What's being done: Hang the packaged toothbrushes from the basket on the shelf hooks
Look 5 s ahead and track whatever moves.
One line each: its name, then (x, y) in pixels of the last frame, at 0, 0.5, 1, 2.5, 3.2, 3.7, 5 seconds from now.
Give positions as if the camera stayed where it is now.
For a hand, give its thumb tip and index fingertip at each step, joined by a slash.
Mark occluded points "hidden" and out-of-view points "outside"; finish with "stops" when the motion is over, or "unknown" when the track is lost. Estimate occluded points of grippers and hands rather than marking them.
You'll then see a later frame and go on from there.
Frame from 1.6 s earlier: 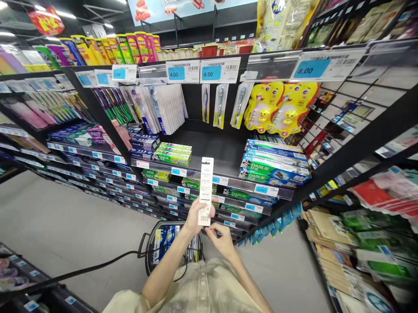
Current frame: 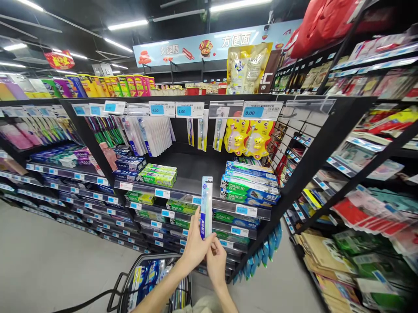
pale green toothbrush in blue-white pack: (206, 207) (187, 184) (152, 174) (141, 138) (142, 139) (143, 138) (155, 143)
left hand: (210, 233)/(201, 208) (190, 208)/(183, 190) (155, 195)/(146, 181) (145, 159)/(137, 143) (148, 157)/(140, 144) (146, 157)/(138, 143) outside
right hand: (205, 239)/(202, 241) (202, 244)/(204, 249) (192, 252)/(196, 257) (197, 253)/(202, 258) (201, 261)/(205, 266) (197, 260)/(202, 265) (182, 280)/(185, 276)

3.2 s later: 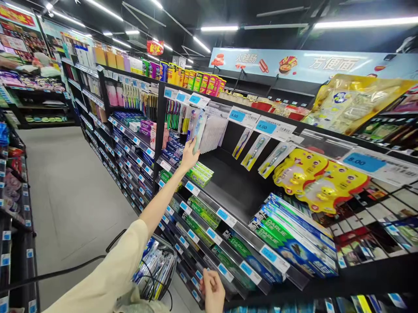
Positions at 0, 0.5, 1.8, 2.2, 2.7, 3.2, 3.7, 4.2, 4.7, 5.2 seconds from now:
pale green toothbrush in blue-white pack: (198, 131) (200, 131) (210, 137) stops
blue toothbrush in blue-white pack: hidden hidden hidden hidden (149, 261) (149, 261) (150, 262) (149, 261) (149, 250) (150, 229)
left hand: (198, 150)/(197, 136) (197, 149)/(197, 134) (161, 302)/(166, 303) (158, 301)/(159, 301) (137, 287)/(137, 286) (135, 296)/(140, 287) (137, 294)/(143, 282) (139, 286)/(142, 277) (142, 269)/(146, 267) (137, 247)/(136, 244)
right hand: (205, 270)/(205, 278) (201, 267)/(201, 274) (177, 273)/(180, 271) (156, 283)/(158, 284) (159, 283)/(160, 280) (151, 307)/(150, 305) (159, 299)/(158, 298) (158, 311)/(157, 309) (158, 294)/(159, 296) (145, 242)/(141, 248)

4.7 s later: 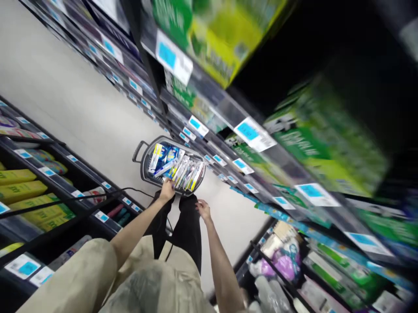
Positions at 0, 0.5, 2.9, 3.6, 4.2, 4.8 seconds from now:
left hand: (174, 186)/(177, 185) (154, 216)/(152, 205) (82, 279)/(122, 235) (90, 257)/(124, 226) (76, 272)/(108, 248) (121, 232)/(132, 229)
right hand: (196, 202)/(196, 200) (166, 203)/(164, 202) unknown

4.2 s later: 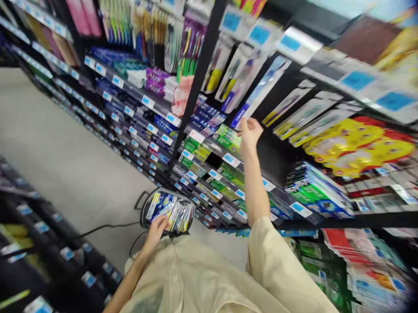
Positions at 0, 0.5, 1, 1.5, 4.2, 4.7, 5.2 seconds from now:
blue toothbrush in blue-white pack: (260, 93) (248, 107) (248, 107) (248, 107) (248, 107) hidden hidden
blue toothbrush in blue-white pack: (164, 210) (164, 210) (164, 210) (165, 210) (257, 112) (257, 100) (253, 98)
left hand: (170, 218)/(170, 222) (170, 222)/(170, 226) (166, 217)/(165, 220) (156, 222)/(155, 217) unknown
right hand: (243, 115)/(242, 119) (191, 207)/(194, 206) (184, 245)/(186, 245) unknown

